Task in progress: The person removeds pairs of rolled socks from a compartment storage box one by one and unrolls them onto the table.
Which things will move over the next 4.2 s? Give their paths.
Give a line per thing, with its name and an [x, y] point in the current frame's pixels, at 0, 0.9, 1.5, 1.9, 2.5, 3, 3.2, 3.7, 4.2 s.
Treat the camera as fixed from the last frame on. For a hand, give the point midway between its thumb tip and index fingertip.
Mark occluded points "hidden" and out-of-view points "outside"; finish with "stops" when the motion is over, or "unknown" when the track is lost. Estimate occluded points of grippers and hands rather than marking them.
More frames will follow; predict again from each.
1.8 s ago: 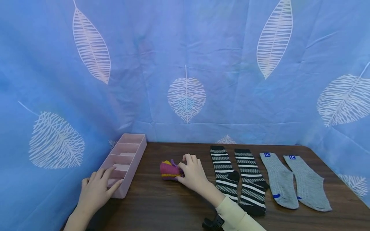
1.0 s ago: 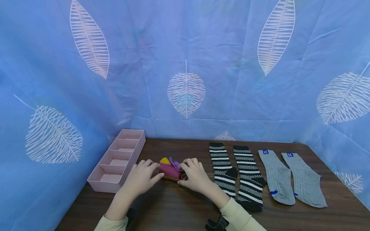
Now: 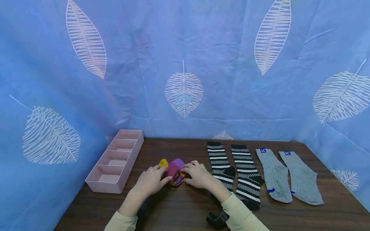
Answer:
magenta sock with yellow toe and stripes: [174, 171] [178, 176] [177, 176] [179, 176] [188, 180] [187, 178] [186, 177] [186, 176] [184, 173]
left hand: [174, 175] [179, 175] [181, 172] [186, 172] [193, 179] [195, 171] [192, 163] [188, 166] [185, 157]
right hand: [186, 175] [187, 191] [180, 198] [177, 201] [184, 208] [187, 211] stops

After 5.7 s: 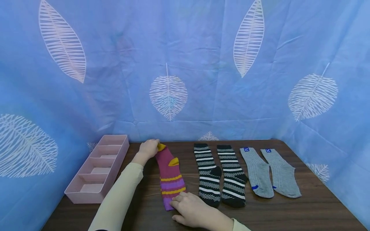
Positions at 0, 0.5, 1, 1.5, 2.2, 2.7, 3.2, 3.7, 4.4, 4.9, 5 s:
magenta sock with yellow toe and stripes: [169, 172] [169, 170] [170, 171] [165, 172] [163, 165] [158, 167] [157, 173] [161, 177] [171, 179] [175, 177] [175, 177]
left hand: [163, 146] [162, 143] [166, 150] [154, 154] [145, 164] [141, 179] [141, 196] [152, 213] [180, 225] [189, 222] [190, 220]
right hand: [175, 213] [175, 212] [175, 213] [177, 209] [186, 190] [190, 176] [183, 167] [181, 161] [180, 160] [180, 157] [180, 156]

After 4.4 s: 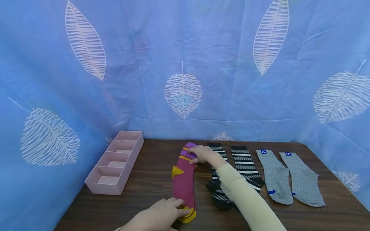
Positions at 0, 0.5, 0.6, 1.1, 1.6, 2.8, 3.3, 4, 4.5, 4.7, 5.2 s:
magenta sock with yellow toe and stripes: [184, 177] [188, 176] [188, 175] [189, 174] [189, 174] [194, 173] [195, 173] [196, 173] [195, 172] [195, 170] [187, 167]
magenta sock with yellow toe and stripes: [188, 181] [193, 179] [193, 179] [197, 177] stops
left hand: [192, 224] [201, 222] [202, 220] [204, 214] [204, 211] [206, 208] [207, 207] [207, 206] [207, 207] [206, 207] [196, 205]
right hand: [192, 159] [193, 156] [193, 155] [193, 154] [197, 153] [202, 148] [202, 148] [201, 146] [200, 141] [199, 140] [195, 137]

